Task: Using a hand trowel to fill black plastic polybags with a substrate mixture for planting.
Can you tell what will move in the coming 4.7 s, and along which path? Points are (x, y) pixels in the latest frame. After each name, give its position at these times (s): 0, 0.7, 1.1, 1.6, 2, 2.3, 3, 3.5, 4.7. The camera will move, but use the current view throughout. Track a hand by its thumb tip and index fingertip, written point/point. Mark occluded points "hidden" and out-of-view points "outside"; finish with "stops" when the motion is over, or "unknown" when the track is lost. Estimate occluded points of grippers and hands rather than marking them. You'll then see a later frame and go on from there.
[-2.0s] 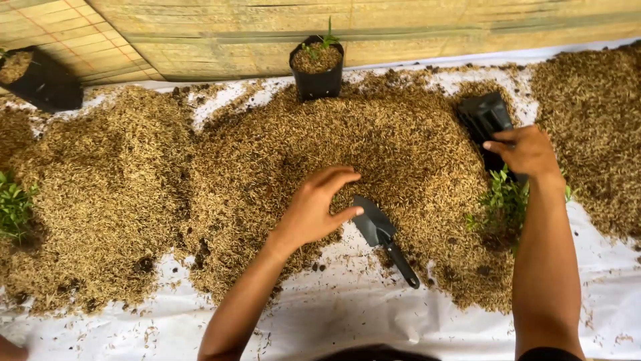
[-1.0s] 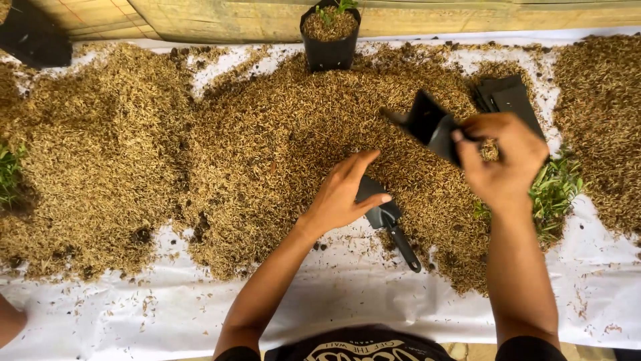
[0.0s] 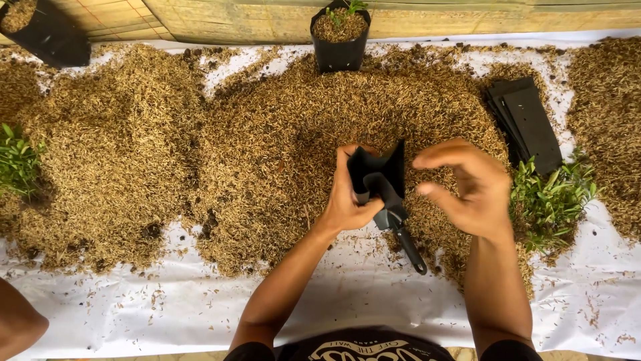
black plastic polybag: (378, 175) (385, 193) (356, 173) (380, 189) (394, 204) (391, 208) (358, 186) (377, 208) (336, 182)
black hand trowel: (398, 228) (398, 228) (394, 219) (395, 233) (403, 237) (409, 241) (421, 247) (414, 183) (405, 198)
left hand: (380, 194)/(371, 155) (412, 220)/(382, 167) (361, 193)/(342, 157) (377, 206)/(360, 160) (385, 219)/(374, 172) (380, 218)/(369, 176) (353, 199)/(337, 140) (371, 227)/(360, 172) (337, 195)/(298, 137)
right hand: (422, 186)/(423, 165) (410, 206)/(364, 174) (392, 250)/(403, 221) (414, 242)/(403, 224) (375, 252)/(371, 244) (378, 220)/(374, 217) (441, 256)/(441, 254) (419, 191)/(418, 194) (426, 216)/(421, 214)

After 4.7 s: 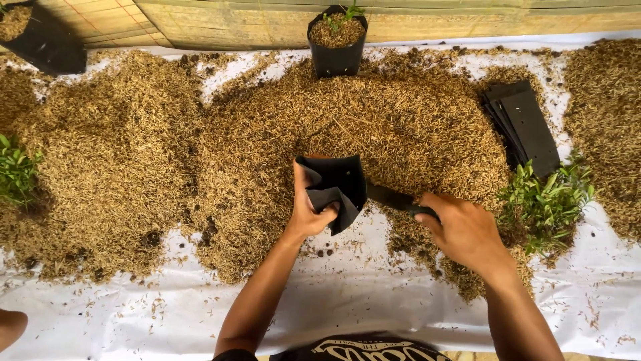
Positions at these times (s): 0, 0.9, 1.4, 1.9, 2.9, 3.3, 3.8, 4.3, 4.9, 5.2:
black plastic polybag: (335, 189) (351, 197) (353, 196) (361, 196) (359, 176) (380, 184) (382, 182) (377, 190) (365, 196) (360, 200)
black hand trowel: (406, 205) (397, 186) (392, 176) (408, 158) (454, 156) (437, 153) (409, 151) hidden hidden hidden
left hand: (337, 201)/(297, 144) (353, 205)/(324, 150) (356, 213)/(342, 180) (359, 210)/(347, 179) (362, 180)/(340, 154) (380, 194)/(358, 163) (372, 190)/(358, 161) (357, 160)/(356, 152) (365, 158)/(371, 155) (370, 168)/(374, 163)
right hand: (426, 221)/(421, 219) (395, 204)/(387, 187) (396, 187)/(402, 184) (427, 167)/(427, 164) (471, 161)/(470, 156) (455, 156)/(451, 150) (426, 147)/(427, 152) (393, 151)/(402, 160) (384, 203)/(390, 202) (385, 209)/(374, 207)

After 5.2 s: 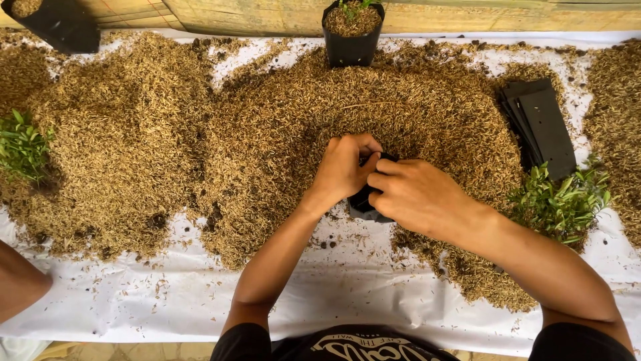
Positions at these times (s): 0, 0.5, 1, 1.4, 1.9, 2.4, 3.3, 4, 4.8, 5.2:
black plastic polybag: (367, 193) (379, 187) (375, 187) (377, 185) (373, 186) (374, 189) (372, 189) stops
black hand trowel: hidden (403, 177) (393, 185) (397, 180) (396, 185) (392, 184) (390, 178) (391, 184) (389, 190) (393, 199)
left hand: (378, 160)/(383, 155) (348, 182)/(346, 174) (358, 163)/(356, 167) (359, 164)/(361, 162) (344, 172)/(349, 163) (363, 160)/(368, 154) (367, 165)/(371, 156) (365, 165)/(366, 159) (357, 219)/(357, 215) (355, 220)/(355, 215)
right hand: (391, 203)/(380, 200) (411, 188)/(391, 175) (400, 187)/(374, 181) (410, 184)/(386, 177) (400, 195)/(385, 187) (400, 187)/(377, 184) (398, 183)/(376, 180) (397, 189)/(379, 181) (397, 199)/(378, 190) (405, 208)/(380, 198)

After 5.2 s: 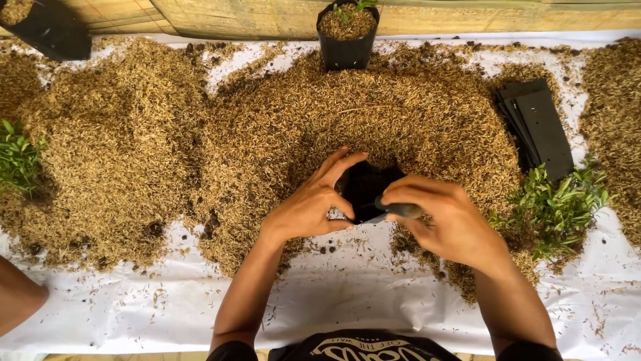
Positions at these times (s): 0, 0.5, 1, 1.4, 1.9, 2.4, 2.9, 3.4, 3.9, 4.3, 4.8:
black hand trowel: (393, 208) (388, 187) (388, 188) (386, 186) (390, 188) (391, 193) (394, 203) (398, 204) (392, 211) (388, 200) (389, 188)
left hand: (355, 230)/(355, 224) (318, 151)/(353, 145) (332, 138)/(384, 153) (341, 138)/(393, 158) (345, 138)/(396, 168) stops
right hand: (404, 216)/(379, 208) (399, 195)/(376, 186) (399, 198)/(375, 188) (394, 195)/(369, 186) (398, 194)/(375, 187) (401, 197)/(377, 193) (406, 210)/(383, 207) (413, 213)/(385, 205) (408, 217)/(377, 210) (398, 206)/(371, 200) (395, 194)/(372, 188)

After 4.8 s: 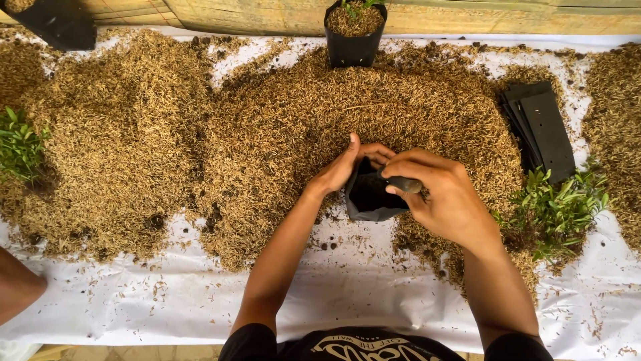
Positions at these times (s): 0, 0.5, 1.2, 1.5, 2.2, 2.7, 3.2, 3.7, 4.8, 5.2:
black hand trowel: (397, 183) (392, 186) (404, 191) (402, 188) (403, 189) (403, 200) (409, 192) (401, 201) (427, 135) (406, 137)
left hand: (354, 132)/(402, 163) (354, 133)/(400, 162) (357, 132)/(403, 162) (356, 132)/(407, 163) (354, 133)/(410, 162) (350, 132)/(402, 155) (349, 132)/(401, 155) (355, 135)/(409, 163) (349, 125)/(359, 130) (351, 124)/(361, 130)
right hand: (402, 189)/(380, 182) (398, 194)/(373, 186) (418, 197)/(391, 192) (418, 196)/(391, 190) (418, 196)/(389, 189) (417, 209)/(388, 203) (424, 203)/(398, 193) (415, 209)/(389, 205) (447, 143)/(446, 132) (419, 145)/(423, 138)

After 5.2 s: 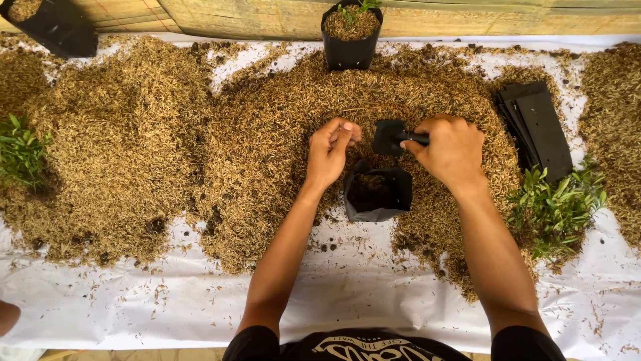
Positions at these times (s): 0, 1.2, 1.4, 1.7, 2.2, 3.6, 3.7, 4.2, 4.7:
black hand trowel: (403, 137) (440, 154) (440, 158) (449, 158) (398, 146) (447, 165) (447, 179) (408, 189) (395, 193)
left hand: (348, 126)/(358, 132) (355, 138)/(364, 138) (355, 137)/(364, 136) (356, 137)/(365, 137) (342, 131)/(348, 131) (357, 142)/(365, 142) (374, 164)/(381, 153) (373, 164)/(379, 158) (373, 165)/(379, 162)
right hand: (415, 145)/(419, 138) (452, 160)/(461, 143) (451, 158)/(463, 145) (458, 157)/(479, 146) (413, 151)/(421, 148) (453, 163)/(475, 153) (452, 177)/(470, 171) (397, 199)/(398, 186) (382, 197)/(389, 192)

